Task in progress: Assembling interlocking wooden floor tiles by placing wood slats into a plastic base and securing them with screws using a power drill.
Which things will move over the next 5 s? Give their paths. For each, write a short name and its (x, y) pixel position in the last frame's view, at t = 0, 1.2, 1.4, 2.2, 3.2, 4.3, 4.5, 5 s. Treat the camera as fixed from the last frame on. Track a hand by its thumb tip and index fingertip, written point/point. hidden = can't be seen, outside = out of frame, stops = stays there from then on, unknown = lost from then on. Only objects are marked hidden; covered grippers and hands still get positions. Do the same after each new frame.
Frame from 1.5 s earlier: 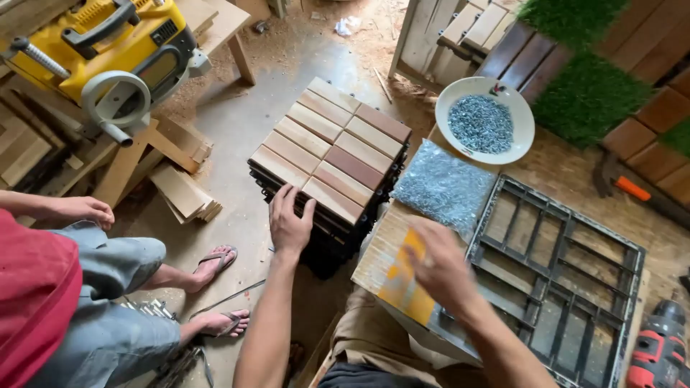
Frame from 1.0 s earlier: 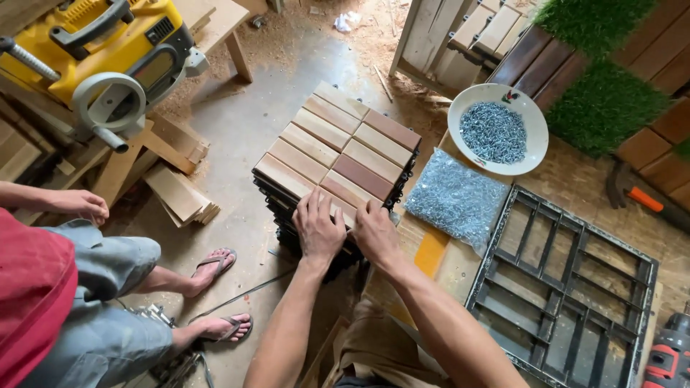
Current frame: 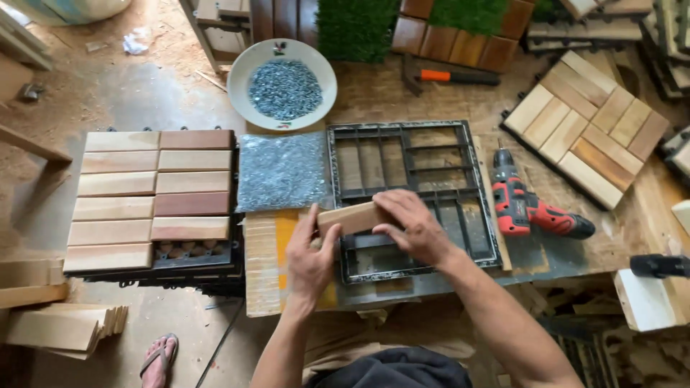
pinkish-tan wooden slat: (353, 219) (385, 207) (375, 184) stops
light streaked wooden slat: (191, 227) (191, 227) (191, 227) (167, 234) (385, 228) (379, 198) stops
left hand: (337, 226)/(314, 202) (227, 236)/(214, 231) (155, 245)/(136, 233) (162, 240)/(131, 227) (370, 243)/(351, 220) (370, 211)/(348, 191) (367, 217)/(347, 196) (167, 227)/(139, 211)
right hand: (373, 229)/(372, 199) (331, 224)/(327, 198) (226, 241)/(219, 219) (197, 236)/(181, 221) (410, 243)/(418, 220) (406, 210)/(406, 188) (377, 226)/(404, 191) (211, 221)/(207, 194)

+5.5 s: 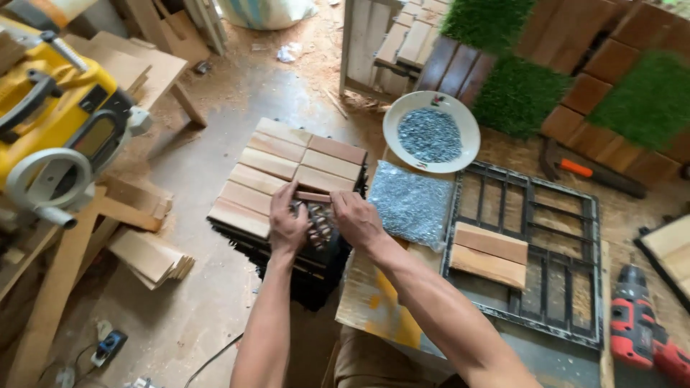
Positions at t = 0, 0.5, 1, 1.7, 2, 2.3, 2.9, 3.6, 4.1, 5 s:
dark reddish-brown wooden slat: (314, 196) (486, 285) (491, 290) stops
pale beige wooden slat: (325, 181) (325, 181) (325, 181) (325, 181) (318, 182) (317, 188) (473, 275) (545, 285) (540, 283) (535, 280)
left hand: (301, 207)/(296, 180) (466, 275)/(456, 255) (475, 299)/(473, 278) (308, 192)/(300, 170) (321, 199)/(311, 173) (312, 204)/(311, 174) (460, 263)/(454, 244) (549, 264)/(546, 246) (546, 277)/(544, 251) (330, 182)/(313, 152)
right hand: (333, 207)/(335, 201) (498, 302)/(509, 272) (510, 310)/(520, 297) (345, 209)/(349, 188) (330, 205)/(337, 179) (328, 210)/(340, 190) (482, 292)/(497, 266) (537, 315)/(550, 301) (537, 314)/(536, 306) (337, 186)/(342, 167)

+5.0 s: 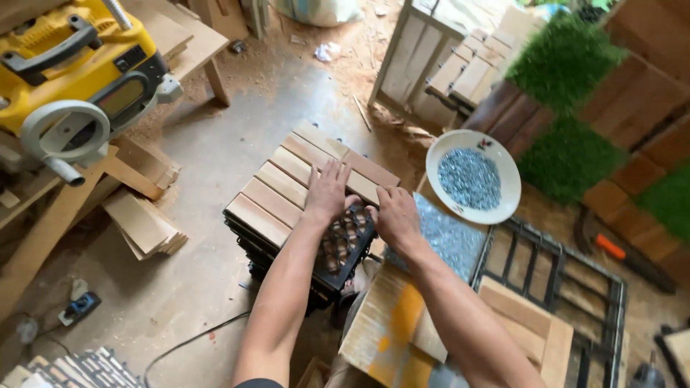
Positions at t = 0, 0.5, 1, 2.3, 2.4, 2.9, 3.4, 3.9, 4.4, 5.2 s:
pale cream wooden slat: (363, 188) (353, 191) (409, 229) (581, 381) stops
medium brown wooden slat: (372, 170) (372, 170) (372, 170) (372, 170) (372, 170) (372, 170) (374, 175) (374, 165) (522, 301) outside
left hand: (360, 201)/(351, 166) (352, 209)/(353, 176) (392, 219)/(394, 197) (589, 358)/(590, 345) (588, 360)/(592, 348) (520, 368)/(526, 353) (356, 186)/(362, 157) (355, 172)/(368, 149) (513, 264)/(513, 259) (602, 361)/(600, 349)
right hand: (368, 208)/(378, 189) (361, 217)/(378, 199) (423, 246)/(433, 220) outside outside (557, 342)/(566, 324) (380, 194)/(391, 171) (390, 190)/(398, 165) (493, 340)/(528, 311) outside

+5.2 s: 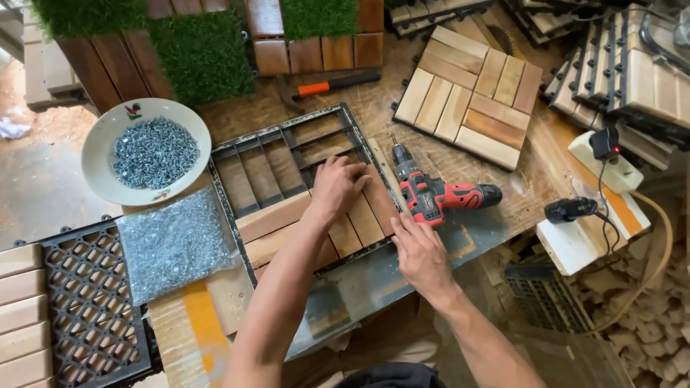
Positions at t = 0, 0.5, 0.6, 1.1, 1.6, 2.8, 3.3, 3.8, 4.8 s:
light tan wooden slat: (24, 371) (24, 371) (24, 371) (24, 371) outside (287, 170) stops
left hand: (369, 179)/(365, 171) (372, 191)/(362, 170) (365, 205)/(359, 182) (42, 304)/(19, 299) outside (272, 149)/(274, 133) (288, 158)/(277, 137) (115, 238)/(96, 224) outside
right hand: (392, 238)/(391, 220) (387, 242)/(386, 218) (393, 245)/(387, 222) (146, 285)/(122, 269) outside (274, 205)/(287, 184) (280, 198)/(288, 187) (207, 235)/(203, 208) (19, 347)/(53, 343)

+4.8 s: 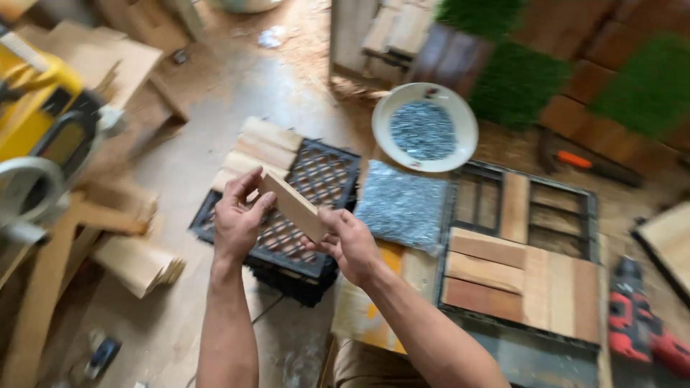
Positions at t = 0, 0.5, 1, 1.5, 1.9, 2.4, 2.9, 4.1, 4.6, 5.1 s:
pinkish wooden slat: (293, 207) (500, 211) (494, 209) (497, 203) stops
pale yellowish wooden slat: (234, 181) (234, 181) (234, 181) (234, 181) (234, 181) (245, 192) (430, 226) (474, 206) (485, 197) (482, 212)
left hand: (275, 195)/(260, 168) (508, 184)/(518, 165) (511, 192)/(506, 171) (440, 198)/(447, 179) (238, 182)/(219, 170) (229, 184)/(215, 170) (426, 192)/(436, 176) (478, 170)/(489, 166) (490, 153)/(493, 148) (497, 176)/(483, 177)
right hand: (319, 210)/(321, 219) (485, 230)/(514, 213) (484, 228)/(504, 212) (466, 238)/(493, 212) (280, 235)/(287, 206) (250, 219)/(275, 203) (445, 257)/(441, 245) (465, 226)/(483, 211) (480, 203)/(496, 196) (470, 236)/(488, 242)

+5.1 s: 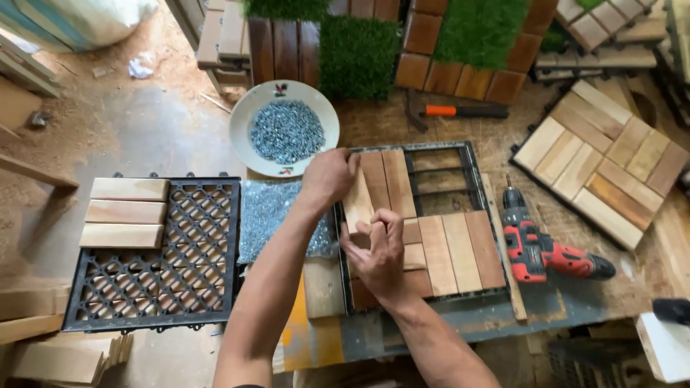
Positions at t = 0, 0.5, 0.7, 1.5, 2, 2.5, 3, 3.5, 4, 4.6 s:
light blond wooden slat: (121, 235) (121, 235) (121, 235) (121, 235) (131, 231) (148, 236) (420, 207) (465, 202) (459, 197) (458, 201)
left hand: (359, 158)/(353, 161) (355, 152)/(355, 152) (353, 159)/(356, 153) (344, 184)/(351, 167) (104, 243)/(81, 234) (112, 242)/(75, 233) (393, 192)/(414, 171) (442, 231)/(439, 191) (445, 230)/(434, 198) (458, 252)/(436, 202)
right hand: (344, 230)/(360, 231) (346, 222)/(357, 216) (345, 225)/(355, 215) (344, 234)/(357, 203) (128, 288)/(144, 243) (167, 236)/(192, 226) (425, 240)/(435, 217) (491, 213)/(477, 199) (477, 205)/(484, 196) (454, 224)/(478, 198)

